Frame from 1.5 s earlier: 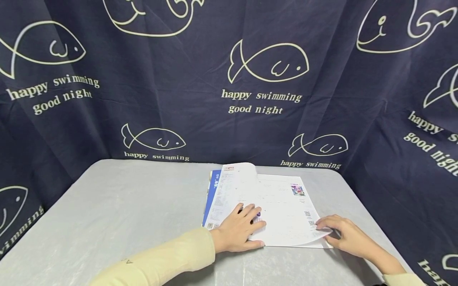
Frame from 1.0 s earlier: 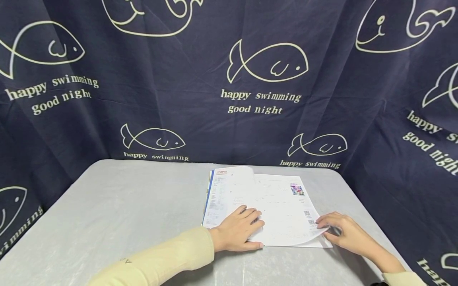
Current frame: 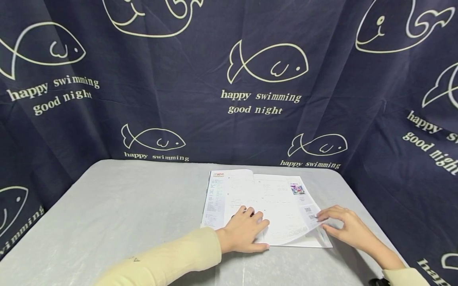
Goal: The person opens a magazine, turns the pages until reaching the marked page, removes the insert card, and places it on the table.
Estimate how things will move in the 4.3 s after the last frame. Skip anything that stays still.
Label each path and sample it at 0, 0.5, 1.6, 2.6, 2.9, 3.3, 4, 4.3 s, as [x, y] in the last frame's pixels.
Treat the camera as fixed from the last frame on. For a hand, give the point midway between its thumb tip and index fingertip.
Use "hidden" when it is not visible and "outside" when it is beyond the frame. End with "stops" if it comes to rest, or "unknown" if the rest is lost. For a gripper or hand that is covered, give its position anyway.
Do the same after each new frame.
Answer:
left hand: [272, 235] [274, 236] [276, 235] [275, 232] [275, 231] [278, 227] stops
right hand: [325, 225] [325, 220] [323, 216] [325, 216] [319, 224] [316, 232] [316, 239] [316, 240]

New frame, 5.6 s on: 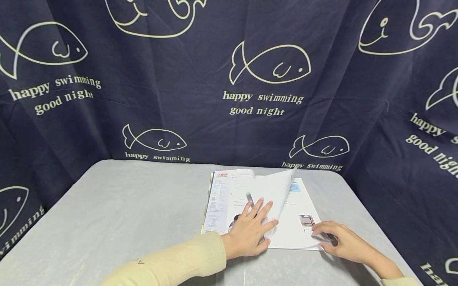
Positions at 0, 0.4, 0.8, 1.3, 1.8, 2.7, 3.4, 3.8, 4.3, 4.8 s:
right hand: [322, 242] [323, 242] [324, 242] [324, 241] [324, 238] [323, 231] [322, 226] [321, 224] stops

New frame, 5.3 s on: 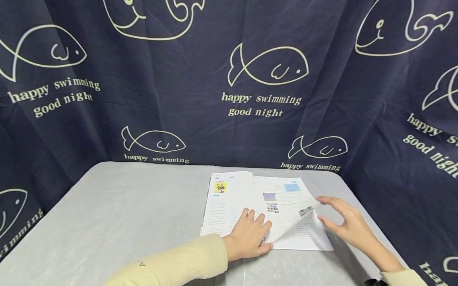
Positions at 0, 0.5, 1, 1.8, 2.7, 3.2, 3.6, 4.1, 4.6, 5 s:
left hand: [275, 237] [276, 234] [277, 231] [281, 229] [277, 231] [277, 232] stops
right hand: [324, 210] [324, 214] [319, 227] [317, 239] [317, 246] [318, 248] [319, 247] [320, 245] stops

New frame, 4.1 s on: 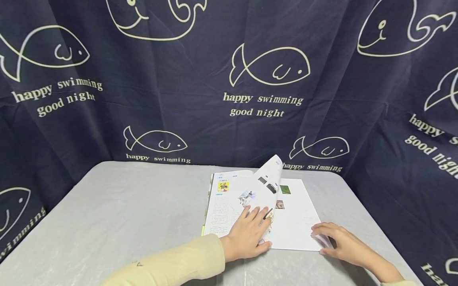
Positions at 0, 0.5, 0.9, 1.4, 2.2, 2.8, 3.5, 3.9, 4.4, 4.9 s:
left hand: [276, 230] [277, 232] [276, 234] [275, 235] [273, 238] [275, 239] [277, 240] [276, 240] [275, 238] [274, 236]
right hand: [321, 246] [322, 244] [324, 244] [324, 244] [323, 243] [323, 239] [322, 231] [321, 229] [324, 222] [327, 215]

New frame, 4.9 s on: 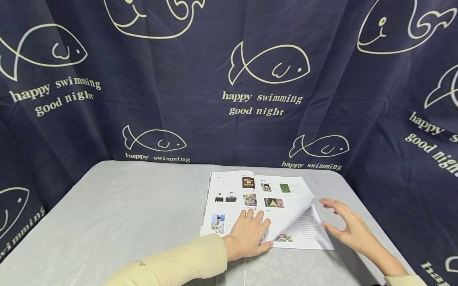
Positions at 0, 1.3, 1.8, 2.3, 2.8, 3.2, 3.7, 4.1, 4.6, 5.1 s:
left hand: [274, 234] [279, 225] [279, 228] [278, 229] [277, 231] [275, 230] stops
right hand: [327, 214] [318, 235] [317, 239] [318, 242] [318, 242] [319, 243] [319, 243] [323, 243] stops

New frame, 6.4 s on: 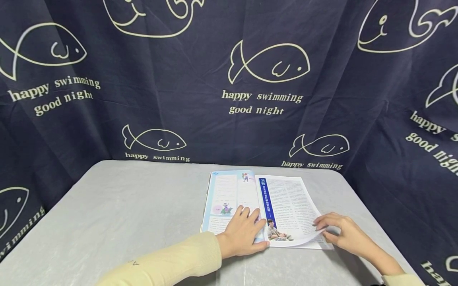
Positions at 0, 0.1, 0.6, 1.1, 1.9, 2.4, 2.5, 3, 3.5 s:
right hand: [325, 233] [325, 232] [324, 227] [322, 222] [323, 219] [326, 212] [327, 211] [323, 217] [320, 226]

